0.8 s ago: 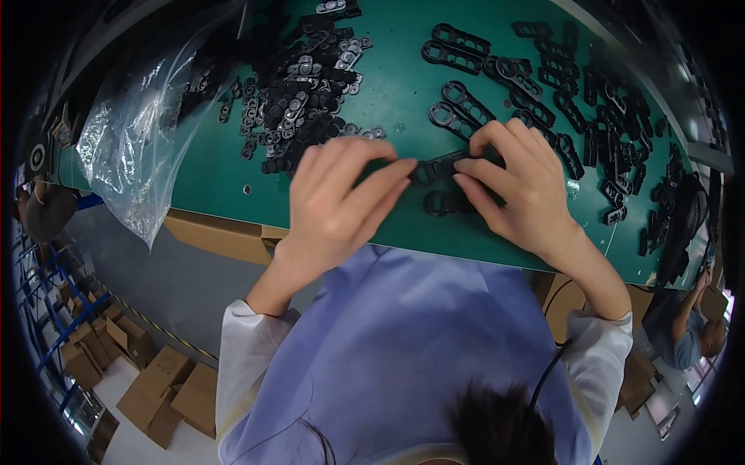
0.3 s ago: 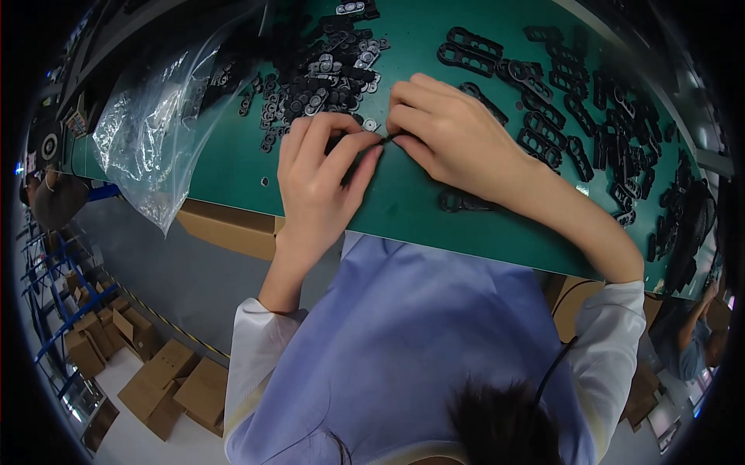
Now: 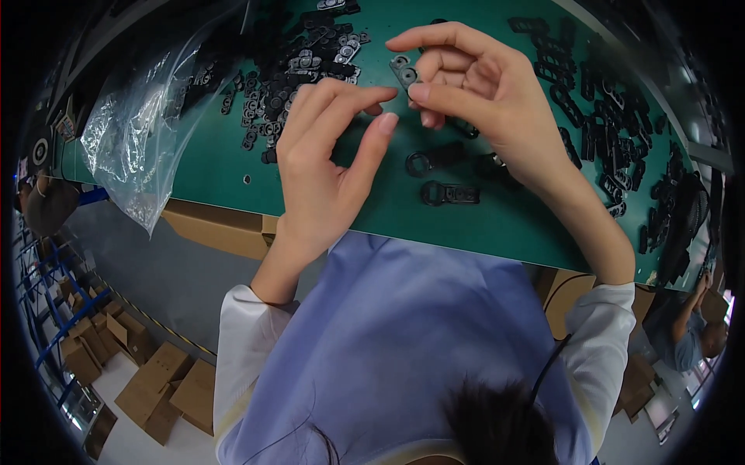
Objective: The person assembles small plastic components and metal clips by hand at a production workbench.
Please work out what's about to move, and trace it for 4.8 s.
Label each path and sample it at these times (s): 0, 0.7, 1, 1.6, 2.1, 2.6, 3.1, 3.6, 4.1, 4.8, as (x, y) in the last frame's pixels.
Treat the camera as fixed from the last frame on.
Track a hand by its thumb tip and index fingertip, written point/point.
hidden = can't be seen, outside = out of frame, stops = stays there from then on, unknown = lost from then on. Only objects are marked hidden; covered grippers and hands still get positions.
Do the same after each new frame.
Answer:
black plastic housing with ring end: (435, 158) (435, 158) (437, 158) (441, 162) (438, 178) stops
black plastic housing with ring end: (463, 126) (463, 126) (463, 126) (463, 126) (457, 118) (432, 144) (427, 139) (437, 137) (430, 151) (430, 151)
black plastic housing with ring end: (460, 98) (460, 98) (460, 98) (460, 98) (460, 98) (460, 98) (460, 98) (460, 98) (440, 87) (427, 111)
small oval metal clip: (406, 76) (466, 115) (455, 143) (449, 158) (446, 175) stops
small oval metal clip: hidden hidden hidden (473, 129) (487, 122) (437, 143) (432, 141) (441, 137) (440, 151) (440, 151)
left hand: (386, 122)/(381, 105) (451, 126)/(443, 120) (423, 177)/(423, 163) (398, 186)/(424, 165) (421, 136)/(441, 113) (405, 168)/(409, 153) (405, 167)/(422, 144) (397, 170)/(429, 144) (350, 127)/(354, 102) (319, 92)/(316, 77)
right hand: (410, 92)/(410, 74) (467, 99)/(482, 91) (470, 155)/(471, 140) (480, 140)/(484, 125) (495, 134)/(503, 119) (450, 157)/(457, 146) (448, 156)/(453, 146) (467, 160)/(459, 143) (462, 95)/(460, 76) (363, 63)/(358, 48)

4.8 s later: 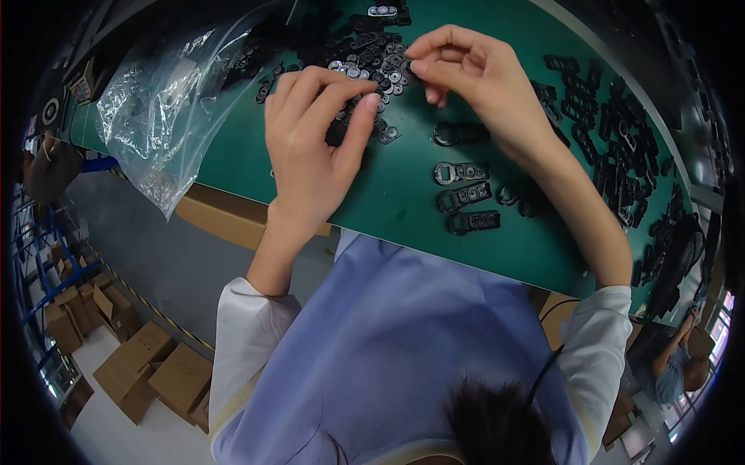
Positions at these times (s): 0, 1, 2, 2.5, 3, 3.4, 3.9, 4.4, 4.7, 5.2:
black plastic housing with ring end: (462, 134) (462, 135) (462, 131) (462, 132) (464, 162) stops
black plastic housing with ring end: (487, 79) (487, 79) (487, 79) (487, 79) (465, 119) (466, 119) (468, 118) (465, 135) stops
small oval metal clip: (410, 67) (470, 133) (471, 131) (471, 133) (471, 161) stops
small oval metal clip: hidden hidden hidden hidden hidden (390, 82) (431, 51) (464, 133) stops
left hand: (361, 98)/(361, 82) (433, 147)/(452, 130) (427, 144)/(455, 128) (430, 147)/(453, 133) (428, 168)/(447, 141) (430, 167)/(442, 141) (406, 141)/(423, 116) (424, 160)/(448, 134) (421, 161)/(453, 134) (417, 164)/(454, 138)
right hand: (410, 77)/(405, 62) (475, 142)/(487, 128) (493, 157)/(492, 140) (496, 150)/(490, 131) (468, 110)/(461, 91) (400, 82)/(405, 69) (447, 60)/(445, 49) (482, 146)/(481, 133) (476, 147)/(478, 136) (497, 154)/(482, 136)

